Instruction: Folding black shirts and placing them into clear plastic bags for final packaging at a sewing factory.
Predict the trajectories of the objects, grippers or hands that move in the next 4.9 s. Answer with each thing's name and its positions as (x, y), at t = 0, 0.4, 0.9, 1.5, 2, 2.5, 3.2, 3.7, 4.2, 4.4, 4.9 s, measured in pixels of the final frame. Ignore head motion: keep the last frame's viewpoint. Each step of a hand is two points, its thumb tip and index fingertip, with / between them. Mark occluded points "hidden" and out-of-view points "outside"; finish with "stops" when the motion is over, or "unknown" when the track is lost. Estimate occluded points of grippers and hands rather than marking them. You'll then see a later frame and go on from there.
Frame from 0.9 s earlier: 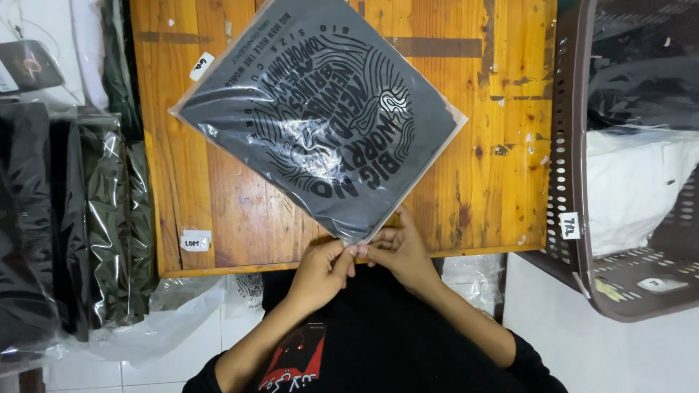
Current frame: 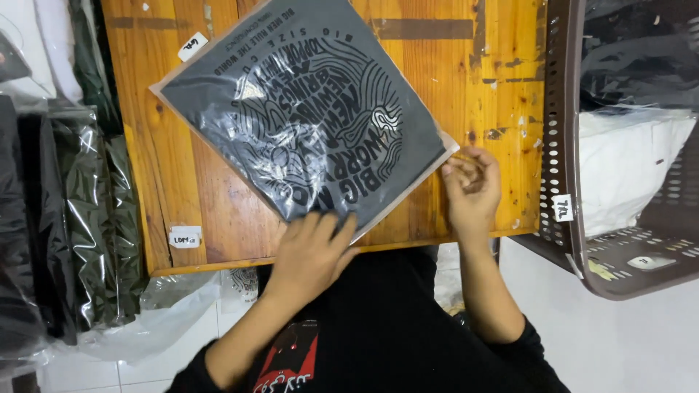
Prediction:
frosted plastic bag with black print: (306, 115) (313, 115) (315, 110) (321, 118) (289, 127) (111, 140) (179, 131) (297, 165) (368, 197) (388, 212) (392, 175)
folded black shirt with tag: (306, 115) (306, 115) (321, 118) (328, 136) (400, 170) (433, 101) (514, 96) stops
left hand: (356, 245)/(352, 221) (346, 203)/(346, 206) (350, 202)/(350, 209) (222, 34)/(221, 47) (135, 64)/(141, 76) outside (123, 245)/(142, 195) (118, 224)/(175, 166) (256, 208)/(172, 138) (300, 200)/(317, 209) (315, 204)/(297, 178)
right hand: (444, 166)/(470, 152) (405, 208)/(406, 189) (379, 180)/(394, 181) (390, 172)/(386, 153) (473, 182)/(481, 153) (513, 33)/outside (282, 259)/(288, 249) (389, 224)/(329, 202) (436, 234)/(419, 231) (457, 211)/(444, 206) (444, 200)/(485, 173)

